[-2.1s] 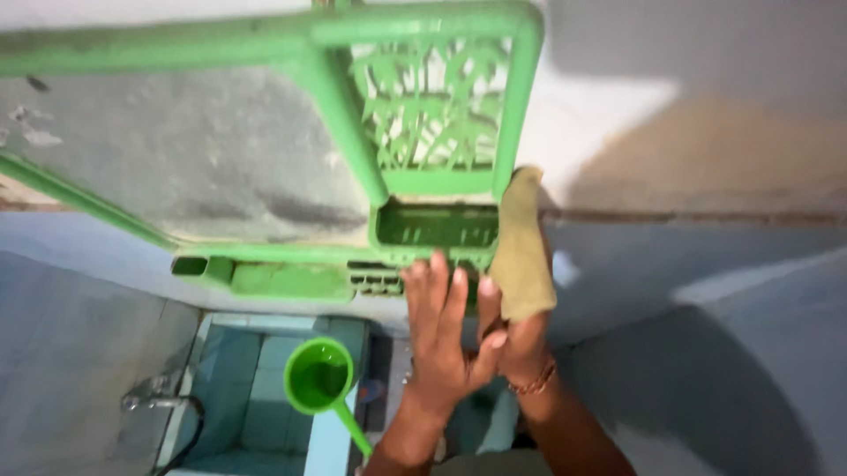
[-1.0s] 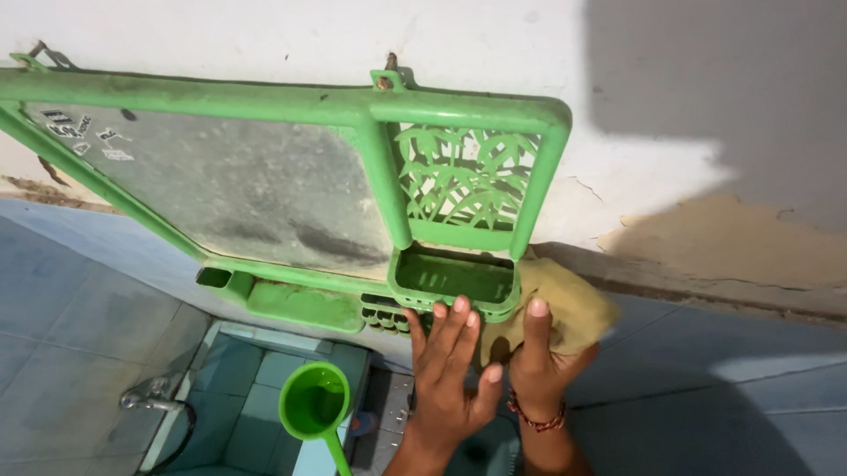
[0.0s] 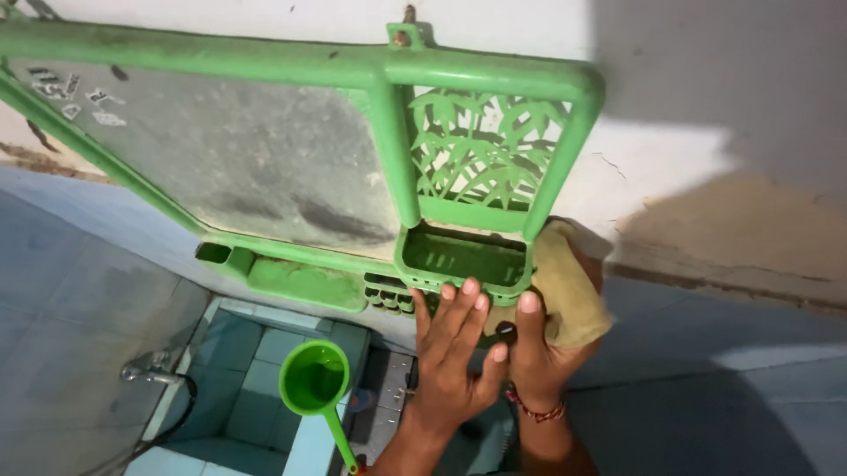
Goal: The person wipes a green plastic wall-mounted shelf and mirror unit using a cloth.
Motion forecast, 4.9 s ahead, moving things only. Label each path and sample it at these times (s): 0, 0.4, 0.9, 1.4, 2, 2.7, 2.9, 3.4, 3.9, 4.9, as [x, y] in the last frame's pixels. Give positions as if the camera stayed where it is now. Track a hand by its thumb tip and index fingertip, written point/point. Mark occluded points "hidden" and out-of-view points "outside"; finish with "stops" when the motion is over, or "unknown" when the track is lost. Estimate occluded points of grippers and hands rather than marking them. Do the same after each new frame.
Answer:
tan cleaning cloth: [564, 291] [555, 315] [537, 332] [535, 330] [527, 320] [486, 324] [475, 326] [425, 319] [547, 324] [419, 312]
left hand: [498, 343]/[481, 297] [502, 343]/[485, 299] [499, 345]/[482, 301] [499, 346]/[480, 301] [492, 349]/[476, 301] [443, 373]/[453, 309] [414, 368]/[405, 286] [398, 374]/[407, 282] [401, 390]/[413, 281] [400, 330]/[394, 298]
right hand: [531, 299]/[545, 263] [532, 305]/[554, 297] [524, 322]/[543, 305] [518, 331]/[545, 305] [508, 328]/[543, 293] [463, 344]/[484, 323] [465, 327]/[494, 315] [426, 325]/[440, 300] [514, 319]/[561, 308] [408, 345]/[426, 306]

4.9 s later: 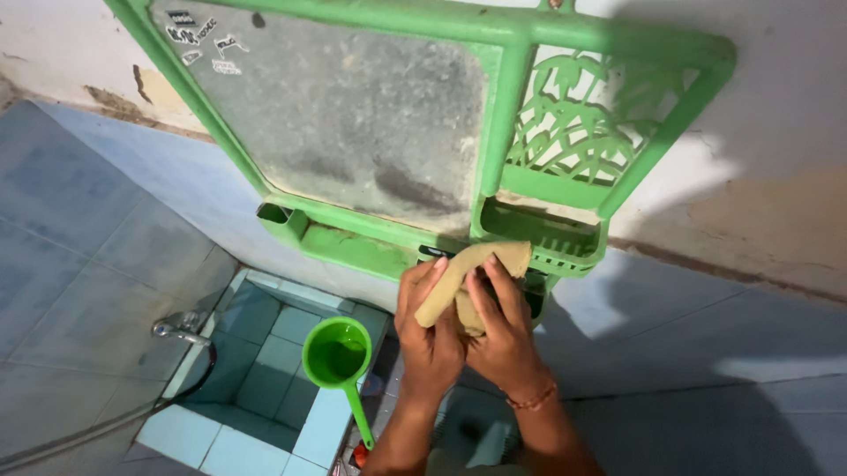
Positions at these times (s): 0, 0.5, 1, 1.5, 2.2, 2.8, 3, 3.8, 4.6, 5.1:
tan cleaning cloth: [463, 278] [446, 338] [426, 299] [440, 245] [446, 252] [477, 275] [521, 298] [568, 320] [587, 336] [593, 340]
left hand: [447, 291]/[443, 260] [427, 308]/[431, 273] [461, 334]/[440, 291] [461, 283]/[454, 258] [464, 265]/[455, 229] [494, 285]/[474, 249] [537, 307]/[521, 278] [585, 333]/[577, 305] [604, 342]/[589, 315] [613, 389]/[590, 326]
right hand: [447, 312]/[470, 274] [447, 367]/[484, 324] [443, 355]/[439, 317] [541, 288]/[559, 288] [550, 262]/[576, 274] [559, 261]/[585, 274] [612, 325]/[629, 280] [651, 356]/[627, 282] [670, 361]/[655, 275] [581, 418]/[611, 328]

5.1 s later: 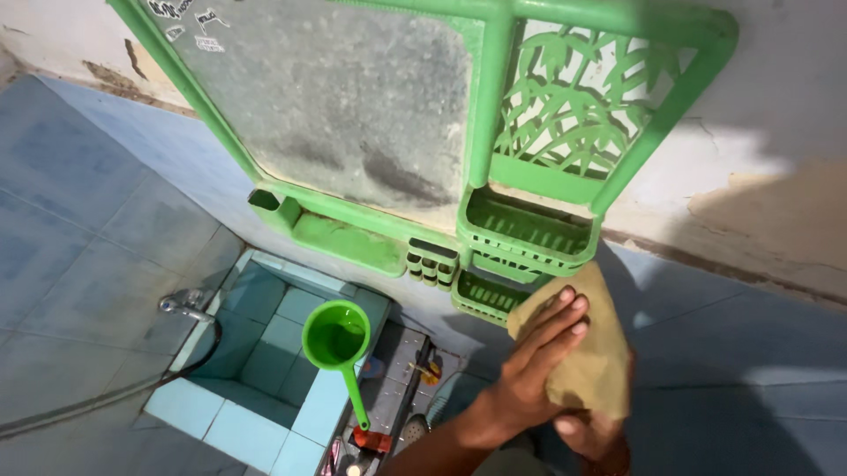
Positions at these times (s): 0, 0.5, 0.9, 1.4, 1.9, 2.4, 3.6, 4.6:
tan cleaning cloth: [582, 341] [641, 337] [726, 258] [612, 256] [602, 230] [672, 210] [607, 298] [587, 333]
left hand: [598, 392]/[579, 327] [567, 401]/[580, 347] [547, 323]/[525, 276] [538, 317]/[516, 278] [537, 320]/[510, 278] [540, 320]/[514, 281] [539, 314]/[524, 275] [503, 312]/[513, 284]
right hand: [564, 418]/[603, 330] [629, 332]/[629, 330] [737, 240]/[799, 227] [593, 251]/[651, 204] [576, 222]/[636, 181] [643, 165]/[720, 129] [586, 285]/[617, 247] [574, 314]/[598, 292]

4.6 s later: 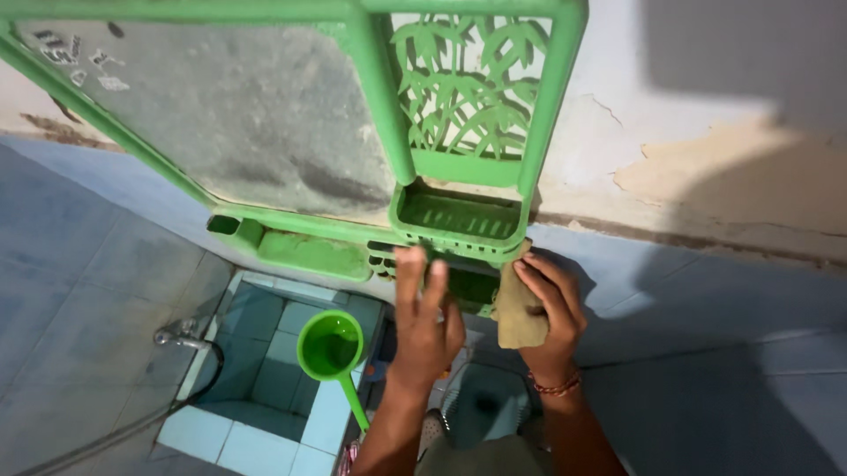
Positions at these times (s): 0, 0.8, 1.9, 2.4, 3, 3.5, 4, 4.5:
tan cleaning cloth: [517, 304] [505, 316] [513, 331] [453, 355] [392, 333] [423, 314] [474, 334] [458, 333]
left hand: [441, 293]/[437, 265] [478, 317]/[415, 288] [462, 321]/[419, 288] [419, 337]/[414, 288] [416, 338]/[422, 324] [436, 320]/[413, 294] [481, 349]/[461, 318] [468, 343]/[445, 319]
right hand: [507, 287]/[521, 263] [490, 315]/[511, 286] [507, 321]/[522, 304] [442, 354]/[453, 325] [424, 393]/[404, 335] [483, 304]/[491, 301] [481, 312]/[490, 308] [487, 321]/[489, 315]

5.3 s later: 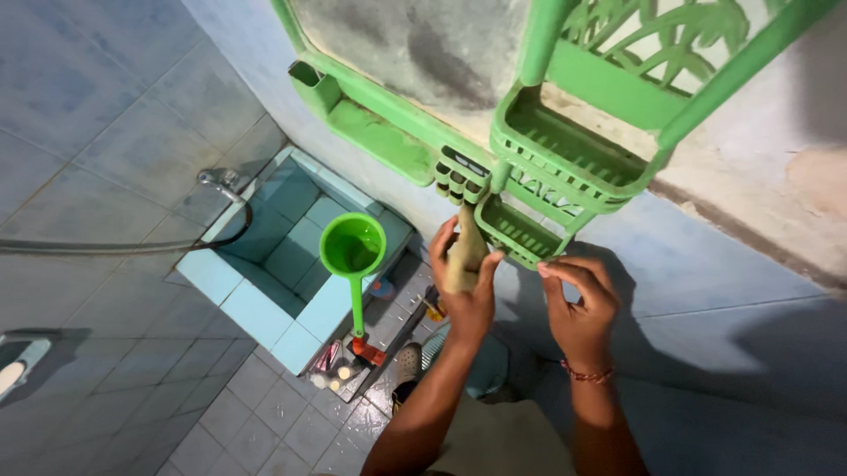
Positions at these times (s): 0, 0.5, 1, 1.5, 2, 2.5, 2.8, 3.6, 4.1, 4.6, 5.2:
tan cleaning cloth: [464, 254] [506, 284] [487, 286] [529, 300] [487, 280] [504, 290] [442, 223] [449, 232] [465, 239] [434, 209] [475, 219]
left hand: [493, 252]/[463, 227] [514, 280]/[503, 260] [483, 299]/[477, 264] [541, 310]/[533, 278] [478, 292]/[468, 254] [488, 289]/[493, 255] [444, 236]/[431, 192] [441, 239]/[433, 203] [481, 244]/[469, 214] [455, 219]/[436, 189] [484, 235]/[490, 215]
right hand: [543, 268]/[548, 262] [543, 269]/[548, 264] [555, 270]/[556, 258] [580, 277]/[565, 256] [580, 277]/[574, 261] [577, 274]/[575, 258] [540, 272]/[534, 255] [491, 251]/[487, 240] stops

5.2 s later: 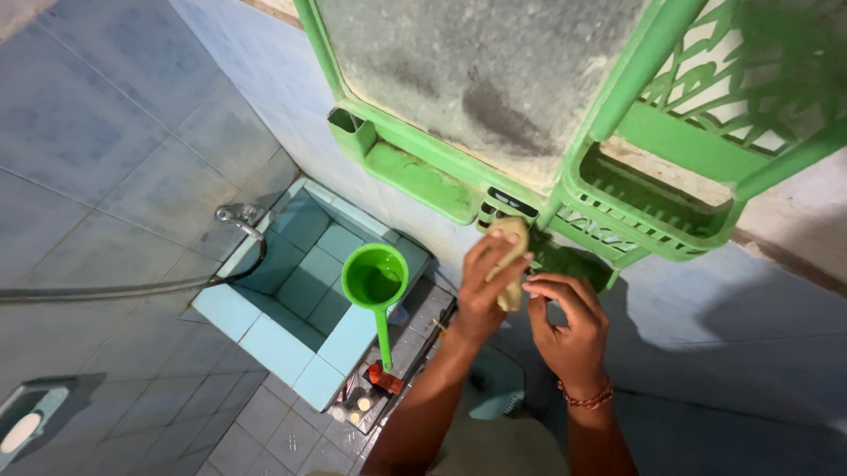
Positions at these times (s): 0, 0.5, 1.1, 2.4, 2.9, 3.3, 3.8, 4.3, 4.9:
tan cleaning cloth: [510, 258] [516, 262] [509, 262] [493, 260] [495, 261] [507, 269] [507, 275] [482, 261] [502, 234]
left hand: [518, 273]/[527, 255] [522, 277]/[533, 261] [507, 274]/[525, 257] [500, 269]/[502, 247] [497, 271]/[505, 250] [516, 276]/[520, 256] [517, 283]/[518, 265] [496, 265]/[462, 238] [510, 246]/[513, 225]

